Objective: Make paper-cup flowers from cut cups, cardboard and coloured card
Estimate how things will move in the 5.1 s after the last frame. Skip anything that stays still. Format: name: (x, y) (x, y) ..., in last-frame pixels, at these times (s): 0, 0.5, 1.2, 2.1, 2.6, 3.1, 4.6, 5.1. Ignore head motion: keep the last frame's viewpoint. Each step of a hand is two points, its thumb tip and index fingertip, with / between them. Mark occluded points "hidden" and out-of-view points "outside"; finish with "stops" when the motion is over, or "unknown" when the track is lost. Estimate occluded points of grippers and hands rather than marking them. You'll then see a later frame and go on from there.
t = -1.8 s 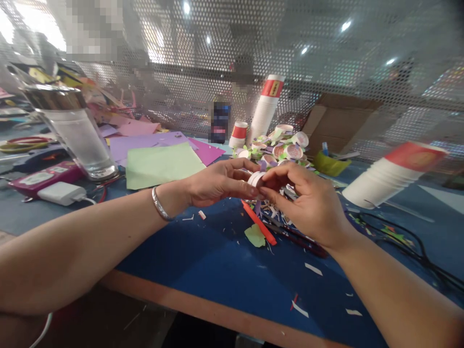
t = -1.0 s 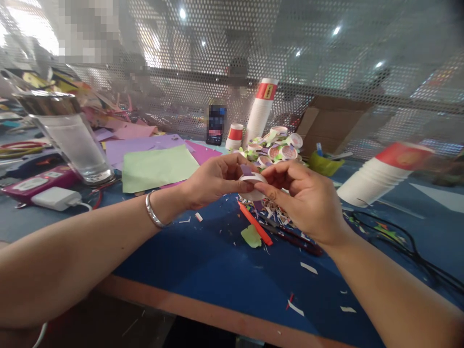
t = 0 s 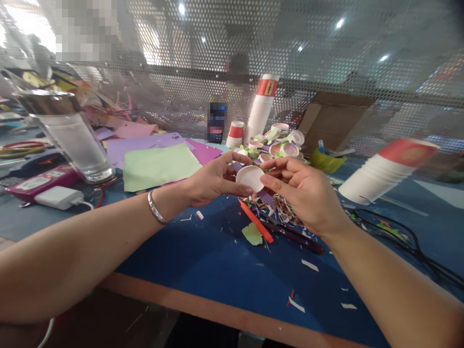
white cut paper cup base with purple petals: (250, 179) (243, 165) (244, 157) (250, 176) (250, 175) (246, 191) (220, 195) (218, 200)
left hand: (255, 192)/(251, 164) (252, 184)/(242, 157) (253, 172)/(238, 159) (246, 198)/(251, 165) (252, 190)/(251, 172) (243, 205)/(250, 183) (213, 211)/(232, 188) (215, 205)/(230, 190)
right hand: (258, 180)/(262, 169) (261, 175)/(263, 168) (262, 175)/(263, 167) (265, 172)/(267, 168) (263, 175)/(264, 170) (272, 171)/(273, 168) (245, 228)/(252, 230) (253, 210)/(250, 216)

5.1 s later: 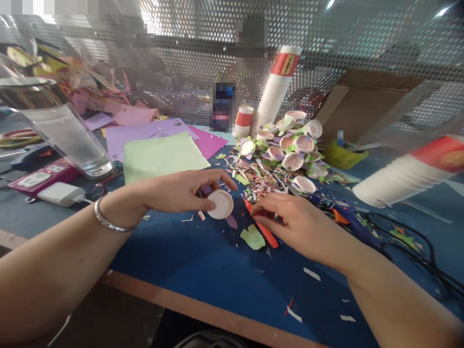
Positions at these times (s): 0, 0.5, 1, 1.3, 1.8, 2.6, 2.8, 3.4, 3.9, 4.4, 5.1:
white cut paper cup base with purple petals: (220, 204) (217, 219) (212, 226) (222, 236) (226, 235) stops
orange marker pen: (262, 225) (257, 227) (254, 230) (274, 214) (278, 209) (260, 224) (259, 223) (261, 232) (267, 224) (265, 223) (259, 224)
left hand: (217, 211)/(233, 193) (219, 233)/(227, 211) (200, 242)/(219, 219) (213, 258)/(225, 227) (219, 259)/(228, 221) (216, 257)/(226, 226) stops
right hand: (256, 215)/(253, 221) (261, 218)/(245, 220) (260, 222)/(254, 225) (271, 209)/(264, 207) (254, 211)/(254, 214) (241, 224)/(241, 228) (240, 224)/(239, 229) (239, 232)/(240, 240) (248, 224)/(249, 234) (245, 221)/(245, 227) (239, 221)/(238, 228)

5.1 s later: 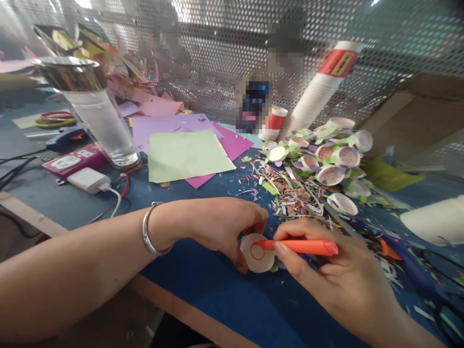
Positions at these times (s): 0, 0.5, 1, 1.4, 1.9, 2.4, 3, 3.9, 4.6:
orange marker pen: (297, 246) (300, 248) (300, 254) (303, 253) (300, 251) (307, 255) (300, 255) (301, 257) (309, 254)
right hand: (280, 242)/(278, 250) (283, 244)/(282, 252) (282, 249)/(282, 259) (284, 249)/(284, 259) (284, 247)/(283, 255) (287, 251)/(288, 262) (278, 252)/(277, 261) (279, 255)/(280, 263) (286, 250)/(287, 258)

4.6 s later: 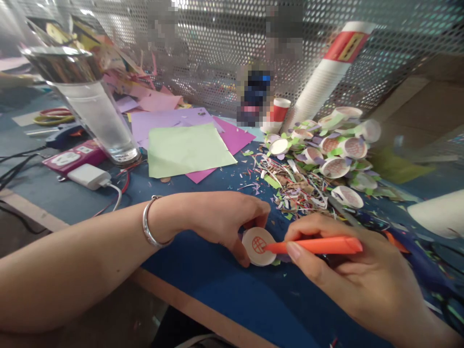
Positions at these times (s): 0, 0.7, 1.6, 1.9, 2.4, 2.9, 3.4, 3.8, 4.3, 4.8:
white cut paper cup base with purple petals: (260, 246) (260, 246) (270, 211) (280, 208) (285, 203) (277, 204) (281, 211) (282, 212) (283, 214) (284, 218)
orange marker pen: (313, 246) (312, 242) (364, 208) (335, 205) (338, 204) (374, 227) (356, 226) (357, 226) (361, 224) (362, 235)
left hand: (248, 269)/(257, 234) (247, 269)/(256, 234) (263, 230)/(270, 198) (269, 225)/(286, 192) (283, 226)/(294, 190) (277, 223)/(281, 190) (281, 230)/(287, 200) (282, 230)/(289, 204) (283, 230)/(292, 207) (284, 231)/(294, 211)
right hand: (289, 242)/(290, 251) (291, 239)/(293, 251) (332, 199)/(319, 190) (306, 206)/(304, 193) (309, 207)/(307, 196) (343, 212)/(321, 206) (328, 216)/(309, 213) (329, 214)/(309, 212) (333, 213)/(314, 210) (330, 224)/(315, 219)

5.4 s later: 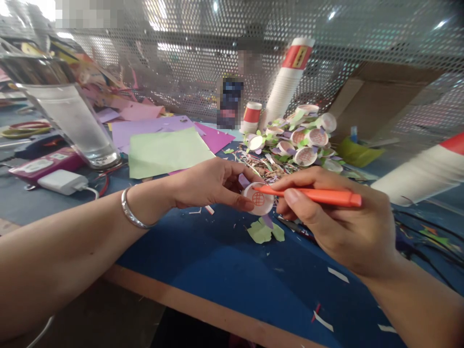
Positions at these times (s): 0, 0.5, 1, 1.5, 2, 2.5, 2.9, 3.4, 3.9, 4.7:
white cut paper cup base with purple petals: (258, 198) (258, 196) (258, 193) (260, 191) (260, 191) (260, 188) (261, 185) (260, 180) (260, 182) (260, 183)
orange marker pen: (309, 195) (311, 196) (313, 197) (313, 198) (313, 198) (323, 195) (318, 196) (325, 194) stops
left hand: (259, 211)/(268, 193) (257, 207)/(267, 189) (257, 207)/(265, 183) (259, 210)/(266, 182) (258, 210)/(265, 180) (258, 208)/(264, 176) (257, 205)/(263, 172) (255, 201)/(262, 168) (253, 202)/(263, 169) (256, 204)/(262, 172)
right hand: (285, 192)/(275, 191) (289, 193)/(277, 194) (287, 195)/(276, 193) (288, 194)/(277, 193) (287, 195)/(275, 193) (296, 189)/(281, 190) (290, 193)/(279, 192) (297, 187)/(284, 192) (298, 185)/(286, 189) (297, 184)/(286, 186)

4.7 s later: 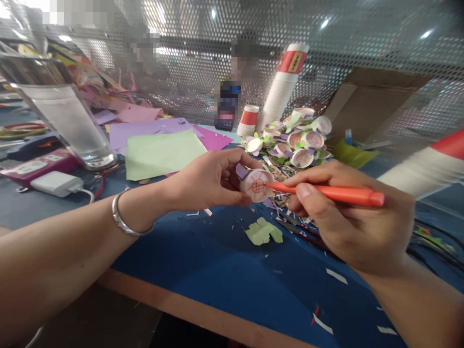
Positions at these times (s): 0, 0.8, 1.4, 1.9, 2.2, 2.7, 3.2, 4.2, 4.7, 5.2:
white cut paper cup base with purple petals: (259, 185) (257, 187) (259, 193) (259, 194) (259, 194) (258, 192) (258, 192) (258, 194) (260, 199) (261, 201)
orange marker pen: (326, 192) (336, 195) (329, 195) (333, 196) (333, 196) (334, 198) (333, 199) (339, 201) (332, 201) (329, 200)
left hand: (255, 206)/(260, 174) (257, 206)/(260, 175) (257, 212)/(264, 182) (257, 212)/(264, 184) (258, 212)/(263, 184) (257, 211)/(261, 184) (257, 211)/(261, 183) (258, 214)/(264, 183) (258, 217)/(267, 188) (260, 220)/(269, 193)
right hand: (296, 185)/(285, 187) (305, 188)/(295, 186) (298, 191)/(290, 189) (301, 188)/(293, 189) (301, 189)/(292, 189) (303, 188)/(295, 191) (299, 191)/(291, 192) (303, 192)/(294, 191) (299, 194)/(290, 194) (299, 195)/(289, 195)

